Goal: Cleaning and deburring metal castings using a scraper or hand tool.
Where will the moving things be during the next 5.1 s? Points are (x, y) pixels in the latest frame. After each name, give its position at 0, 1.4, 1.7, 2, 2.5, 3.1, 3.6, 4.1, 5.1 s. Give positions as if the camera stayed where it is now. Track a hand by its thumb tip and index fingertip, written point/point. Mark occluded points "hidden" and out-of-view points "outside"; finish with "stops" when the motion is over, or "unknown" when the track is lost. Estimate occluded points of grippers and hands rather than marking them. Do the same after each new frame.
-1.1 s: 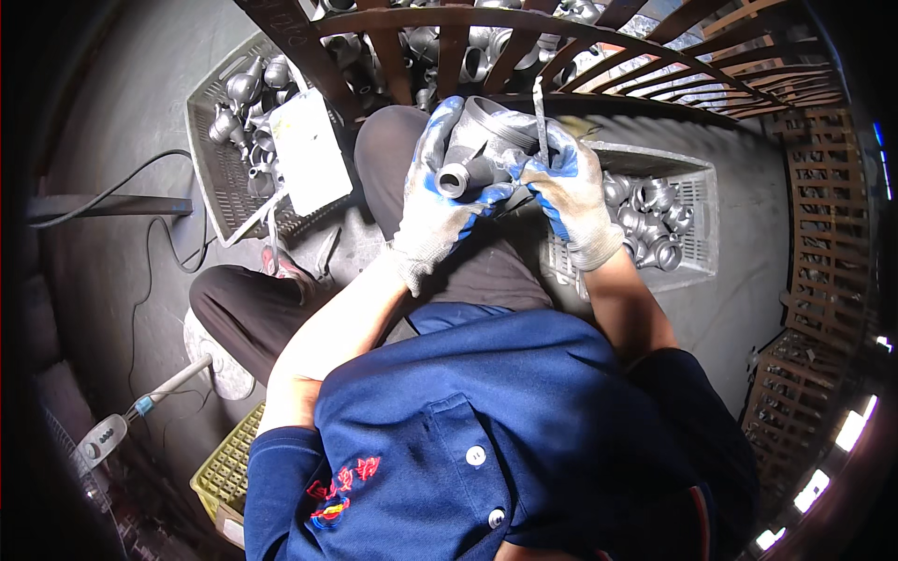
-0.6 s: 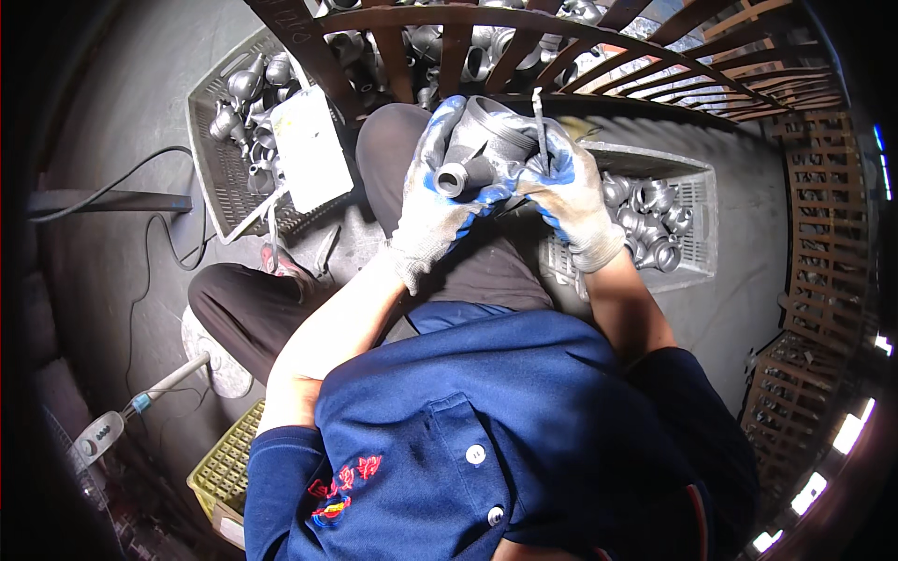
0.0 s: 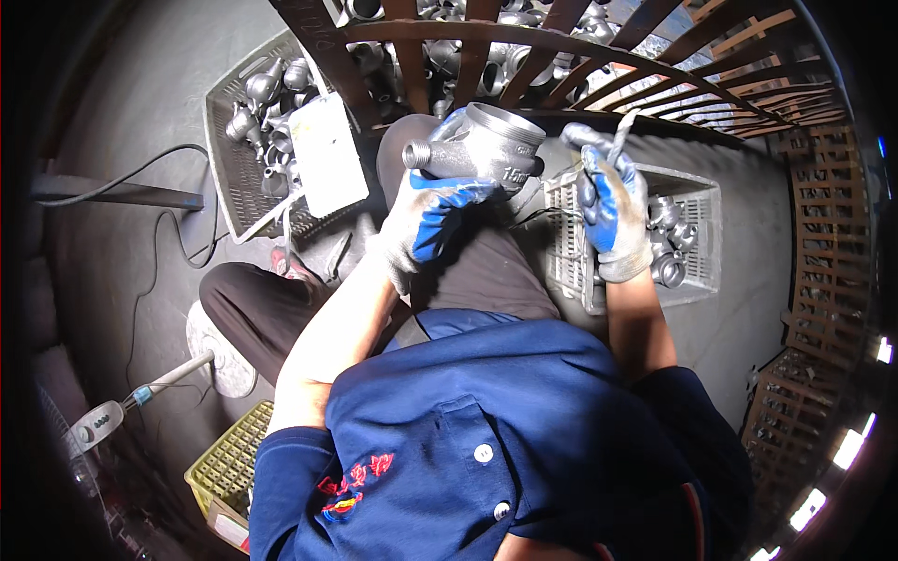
gray metal valve casting: (488, 150) (506, 146) (519, 147) (522, 151) (520, 165) (665, 229) hidden hidden hidden
gray metal valve casting: hidden hidden hidden hidden hidden hidden hidden (280, 135) (208, 157)
thin metal scraper: (616, 147) (604, 153) (614, 153) (615, 154) (608, 147) (531, 119) (452, 100) (271, 86) (253, 91)
left hand: (478, 174)/(469, 135) (425, 121)/(455, 111) (443, 124)/(467, 120) (458, 135)/(471, 142) (454, 158)/(467, 136) (321, 133)/(350, 123) (262, 175)/(270, 153) (246, 136)/(252, 137) (203, 177)/(211, 170)
right hand: (591, 151)/(573, 136) (582, 157)/(558, 144) (596, 157)/(571, 142) (598, 155)/(576, 146) (592, 152)/(564, 148) (676, 226)/(683, 221) (470, 129)/(439, 119) (273, 104)/(272, 113) (252, 114)/(251, 116)

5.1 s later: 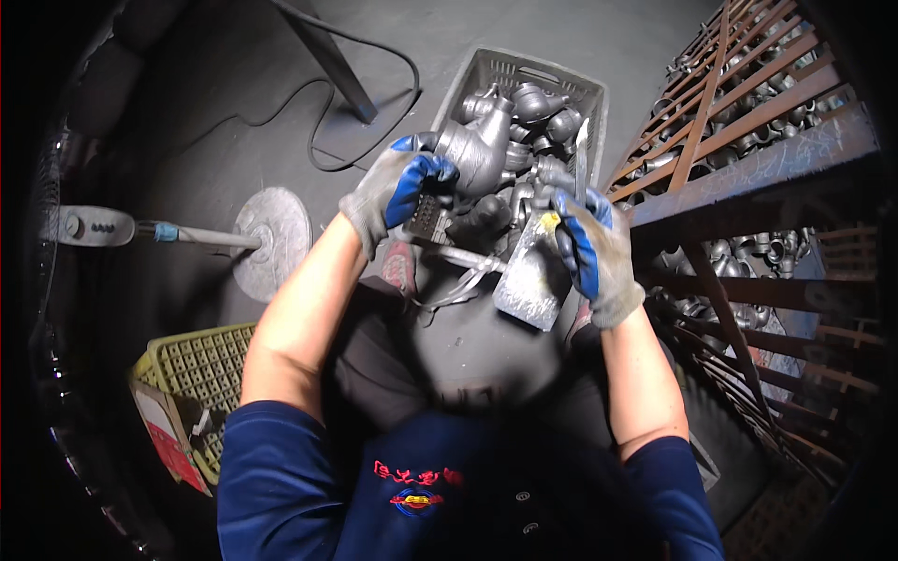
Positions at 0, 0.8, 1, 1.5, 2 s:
gray metal valve casting: (470, 154) (490, 181) (472, 172) stops
thin metal scraper: (581, 168) (592, 156) (572, 156) (547, 157) (545, 165)
left hand: (447, 169)/(458, 167) (438, 171)/(456, 168) (411, 150)/(429, 147) (391, 143)/(412, 133) (405, 137)/(413, 129)
right hand: (564, 194)/(550, 179) (561, 166)/(547, 155) (550, 169)/(531, 157) (535, 179)/(518, 175) (527, 195)/(517, 186)

